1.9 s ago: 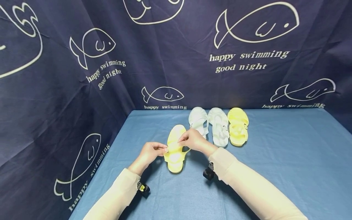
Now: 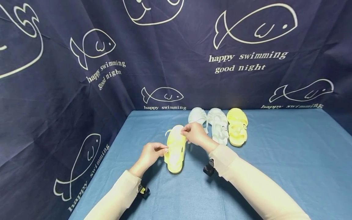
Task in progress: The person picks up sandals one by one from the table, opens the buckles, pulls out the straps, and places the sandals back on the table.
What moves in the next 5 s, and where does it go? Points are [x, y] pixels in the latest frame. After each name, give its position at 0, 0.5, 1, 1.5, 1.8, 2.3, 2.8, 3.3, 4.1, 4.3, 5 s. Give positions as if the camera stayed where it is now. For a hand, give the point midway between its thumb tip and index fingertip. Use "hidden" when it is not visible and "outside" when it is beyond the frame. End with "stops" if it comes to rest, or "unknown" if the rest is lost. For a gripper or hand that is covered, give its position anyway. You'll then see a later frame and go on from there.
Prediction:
right hand: [184, 133] [182, 132] [179, 133] [179, 136] [177, 136] [177, 135] [182, 135] [185, 140] [183, 153] [183, 157] [182, 157]

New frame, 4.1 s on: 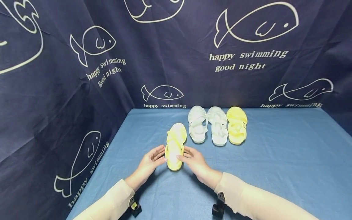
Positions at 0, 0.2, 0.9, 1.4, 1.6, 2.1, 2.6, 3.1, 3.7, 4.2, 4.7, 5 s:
yellow sandal: [175, 147] [176, 147] [176, 145] [176, 142] [176, 139] [177, 135] [178, 131] [178, 128] [177, 127] stops
left hand: [169, 152] [171, 154] [172, 155] [172, 150] [173, 147] [174, 142] [175, 139] [174, 135] [173, 134] [173, 131] stops
right hand: [183, 152] [182, 155] [182, 155] [182, 150] [182, 148] [183, 142] [184, 137] [184, 133] [183, 131] [184, 129] [184, 128] [182, 126]

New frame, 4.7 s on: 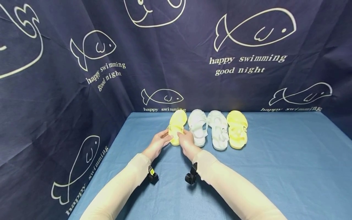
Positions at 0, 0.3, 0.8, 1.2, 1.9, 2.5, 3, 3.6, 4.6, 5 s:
pale blue sandal: [197, 128] [197, 128] [197, 128] [197, 128] [197, 128] [197, 128] [205, 128] [205, 126] [204, 127] [204, 128]
left hand: [174, 133] [173, 133] [172, 130] [173, 126] [185, 122] [193, 123] [196, 125] [196, 128] [195, 131] [194, 132]
right hand: [184, 131] [182, 129] [185, 126] [186, 123] [194, 117] [205, 118] [210, 121] [209, 126] [208, 128] [207, 130]

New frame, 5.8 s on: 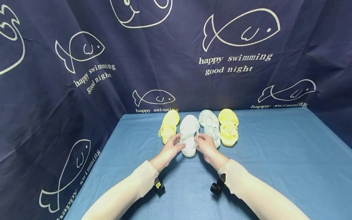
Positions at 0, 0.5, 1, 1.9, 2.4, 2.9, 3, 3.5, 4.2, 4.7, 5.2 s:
pale blue sandal: [189, 136] [187, 139] [188, 142] [186, 144] [184, 144] [184, 143] [184, 143] [186, 144] stops
left hand: [186, 139] [185, 142] [185, 144] [185, 145] stops
right hand: [200, 137] [200, 141] [199, 144] [202, 137] [187, 134] [184, 142] [185, 144] [188, 147] stops

